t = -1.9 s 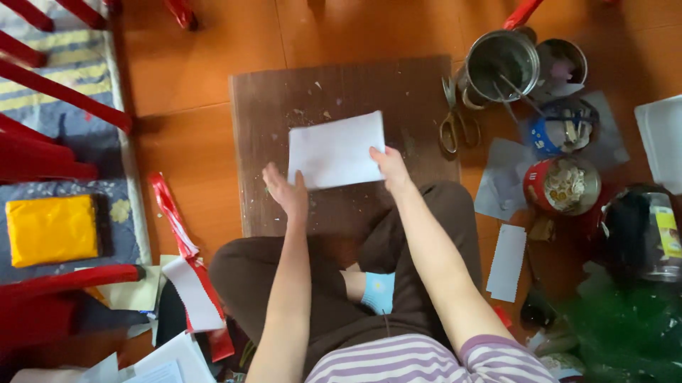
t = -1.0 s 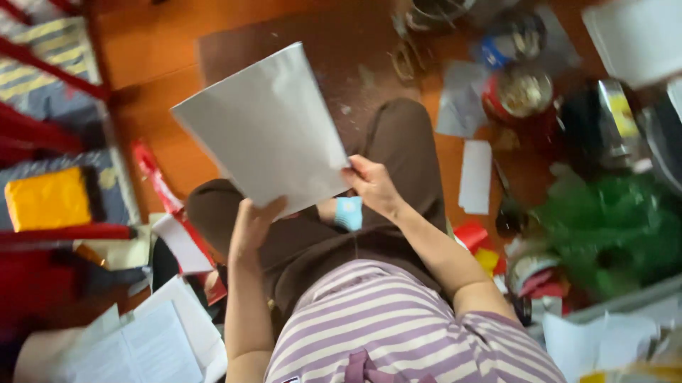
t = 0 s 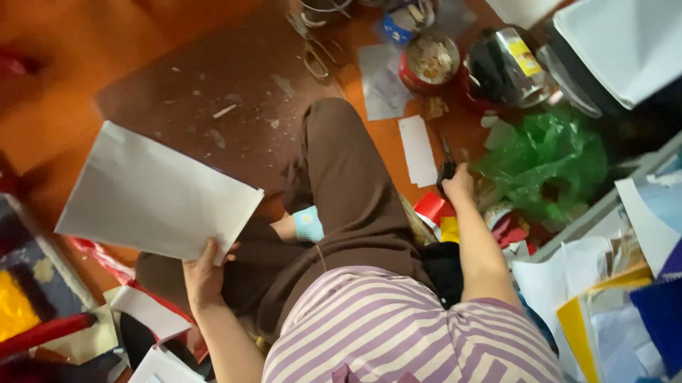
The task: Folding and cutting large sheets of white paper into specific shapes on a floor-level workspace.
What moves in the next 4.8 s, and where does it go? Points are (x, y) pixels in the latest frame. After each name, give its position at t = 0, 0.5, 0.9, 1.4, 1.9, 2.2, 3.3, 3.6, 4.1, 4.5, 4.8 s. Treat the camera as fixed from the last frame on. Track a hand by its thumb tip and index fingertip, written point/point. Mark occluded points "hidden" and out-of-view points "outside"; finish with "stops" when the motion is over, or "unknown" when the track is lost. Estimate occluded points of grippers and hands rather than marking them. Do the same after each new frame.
small folded white paper stack: (155, 197) (81, 227) (46, 278) (60, 292) (66, 290) (69, 296) (149, 264) (176, 262) (189, 253) (204, 246) (194, 211)
black-handled pinking shears: (448, 165) (335, 178) (264, 253) (250, 255) (255, 251) (252, 257) (253, 233) (260, 223) (257, 215) (254, 207) (238, 168)
left hand: (215, 239)/(206, 231) (168, 265)/(159, 256) (149, 316)/(128, 306) (151, 330)/(134, 318) (157, 326)/(144, 317) (160, 329)/(144, 322) (199, 325)/(196, 318) (202, 318)/(201, 314) (214, 307)/(215, 302) (228, 294)/(226, 291) (217, 263)/(216, 259)
right hand: (444, 180)/(457, 169) (346, 195)/(334, 181) (289, 280)/(254, 248) (274, 281)/(241, 254) (270, 278)/(248, 254) (270, 281)/(246, 262) (260, 263)/(242, 237) (266, 251)/(245, 224) (260, 247)/(245, 218) (248, 242)/(237, 213) (234, 199)/(228, 179)

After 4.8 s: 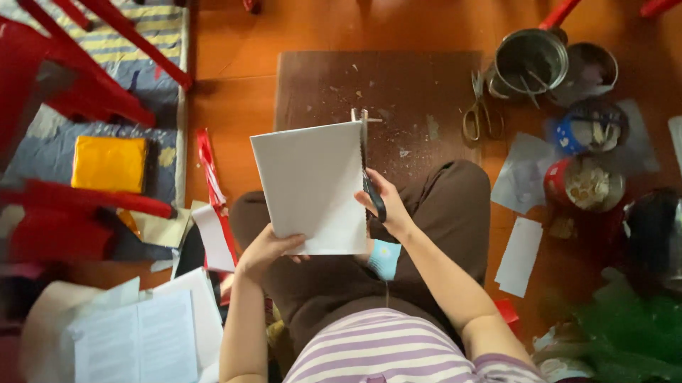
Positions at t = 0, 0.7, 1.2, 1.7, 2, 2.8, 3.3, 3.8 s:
small folded white paper stack: (314, 188) (240, 156) (236, 155) (224, 145) (202, 185) (297, 183) (270, 185) (264, 176)
black-handled pinking shears: (368, 176) (415, 127) (418, 138) stops
thin white and purple paper offcuts: hidden (344, 122) (344, 122) (356, 136) (350, 128) (396, 139) (440, 149) (558, 267)
left hand: (306, 240)/(305, 236) (266, 210)/(269, 205) (261, 214)/(266, 212) (251, 209)/(251, 202) (254, 236)/(261, 240) (290, 246)/(296, 236) (282, 248)/(287, 235) (280, 244)/(282, 220)
right hand: (352, 199)/(355, 179) (407, 147)/(419, 131) (336, 140)/(358, 132) (354, 164)/(359, 165) (333, 154)/(355, 148) (344, 182)/(346, 168) (445, 184)/(441, 175) (555, 280)/(568, 270)

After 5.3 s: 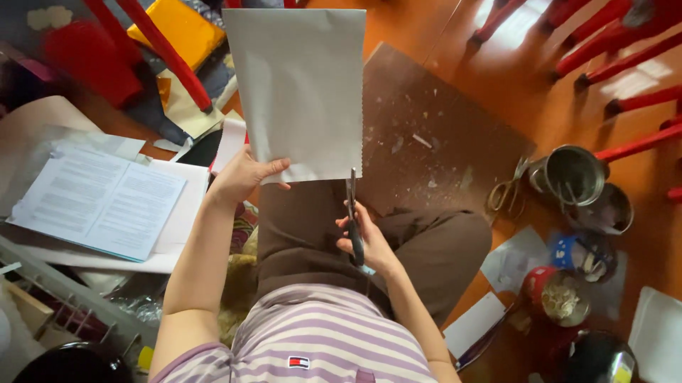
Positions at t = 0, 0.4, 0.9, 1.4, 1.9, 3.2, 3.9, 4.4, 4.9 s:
small folded white paper stack: (300, 94) (313, 107) (317, 107) (326, 118) (335, 124) (348, 154) (355, 180) (359, 175) (317, 78)
black-handled pinking shears: (353, 218) (354, 218) (355, 215) (357, 209) (361, 210) (376, 204) (391, 203) (400, 190) (372, 201)
left hand: (296, 160)/(291, 144) (306, 171)/(301, 159) (314, 168)/(311, 155) (315, 175)/(311, 162) (315, 181)/(309, 172) (325, 203)/(322, 195) (327, 220)/(329, 212) (335, 215)/(334, 208) (329, 155)/(320, 139)
right hand: (337, 245)/(347, 202) (339, 243)/(348, 203) (337, 234)/(348, 203) (341, 231)/(348, 199) (343, 227)/(351, 203) (352, 223)/(365, 198) (369, 215)/(383, 192) (379, 200)/(389, 186) (357, 226)/(365, 196)

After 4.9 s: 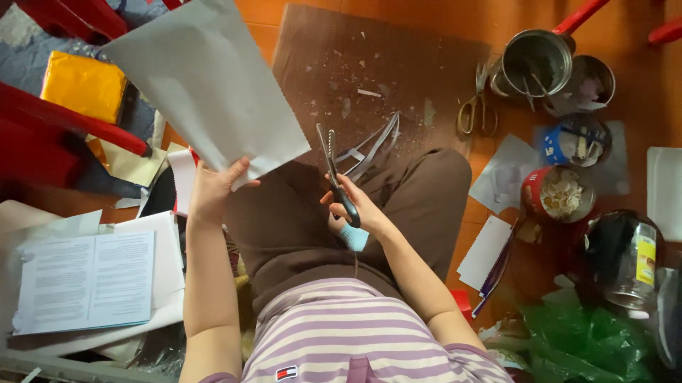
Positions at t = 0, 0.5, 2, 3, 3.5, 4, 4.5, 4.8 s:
small folded white paper stack: (208, 85) (241, 90) (291, 127) (308, 155) (310, 160) (294, 146) (262, 101) (277, 102)
black-handled pinking shears: (335, 179) (328, 190) (337, 180) (349, 172) (351, 167) (351, 156) (427, 104) (435, 100)
left hand: (259, 158)/(245, 144) (271, 158)/(262, 150) (287, 189)/(285, 183) (296, 205)/(294, 202) (299, 209)/(298, 204) (292, 198)/(291, 187) (278, 159)/(273, 148) (290, 152)/(283, 143)
right hand: (328, 209)/(326, 176) (320, 221)/(319, 183) (319, 208)/(323, 175) (329, 191)/(333, 166) (334, 182)/(341, 164) (330, 176)/(340, 156) (407, 123)/(428, 108) (427, 121)/(444, 104)

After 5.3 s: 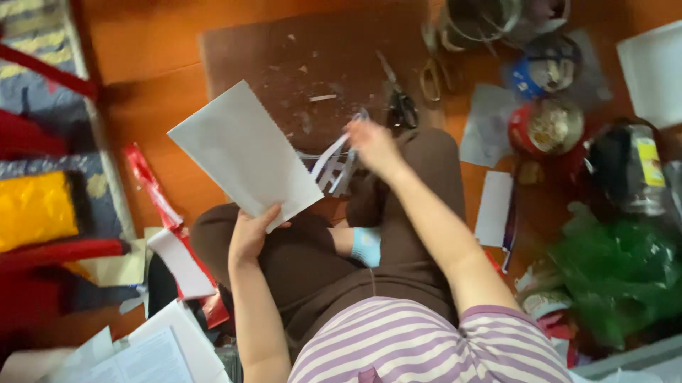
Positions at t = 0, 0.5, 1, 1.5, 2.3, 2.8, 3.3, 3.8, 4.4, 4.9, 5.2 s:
small folded white paper stack: (245, 154) (303, 123) (507, 235) (510, 242) stops
bunch of zigzag-edged paper strips: (336, 165) (336, 165) (336, 165) (336, 165) (334, 156) (369, 126) (449, 112) (475, 110) (486, 118) stops
left hand: (280, 204)/(272, 197) (276, 203)/(283, 204) (267, 206)/(272, 197) (270, 207)/(275, 196) (342, 182)/(318, 131) (374, 139)/(371, 129) (457, 112)/(452, 94) (462, 170)/(466, 169) stops
right hand: (354, 134)/(347, 130) (373, 183)/(364, 176) (538, 273)/(542, 269) (373, 151)/(365, 142) (326, 150)/(330, 153) (399, 134)/(423, 103) (443, 145)/(449, 124) (470, 139)/(488, 120) (433, 132)/(437, 126) (438, 158)/(442, 148) (439, 163)/(449, 150)

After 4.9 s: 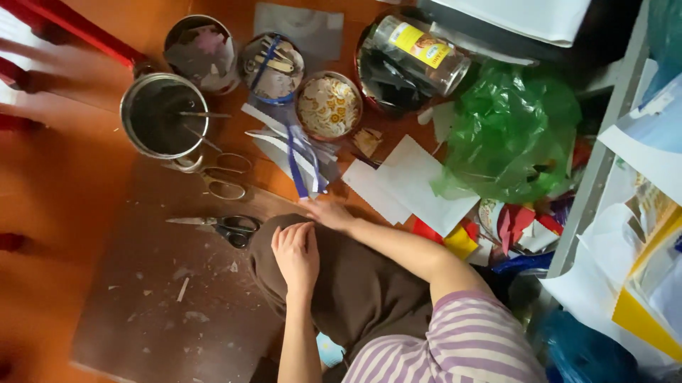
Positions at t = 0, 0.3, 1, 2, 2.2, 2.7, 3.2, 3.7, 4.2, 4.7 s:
large folded white paper sheets: hidden hidden hidden outside outside outside (248, 252) outside outside outside
left hand: (312, 231)/(312, 226) (314, 230)/(315, 228) (343, 213)/(338, 200) (354, 195)/(361, 165) (357, 198)/(364, 166) (361, 213)/(359, 215) outside/(202, 381) outside outside outside
right hand: (303, 211)/(296, 201) (309, 209)/(302, 194) (325, 168)/(319, 161) outside outside outside (336, 208)/(351, 204) (308, 381)/(289, 366) outside outside

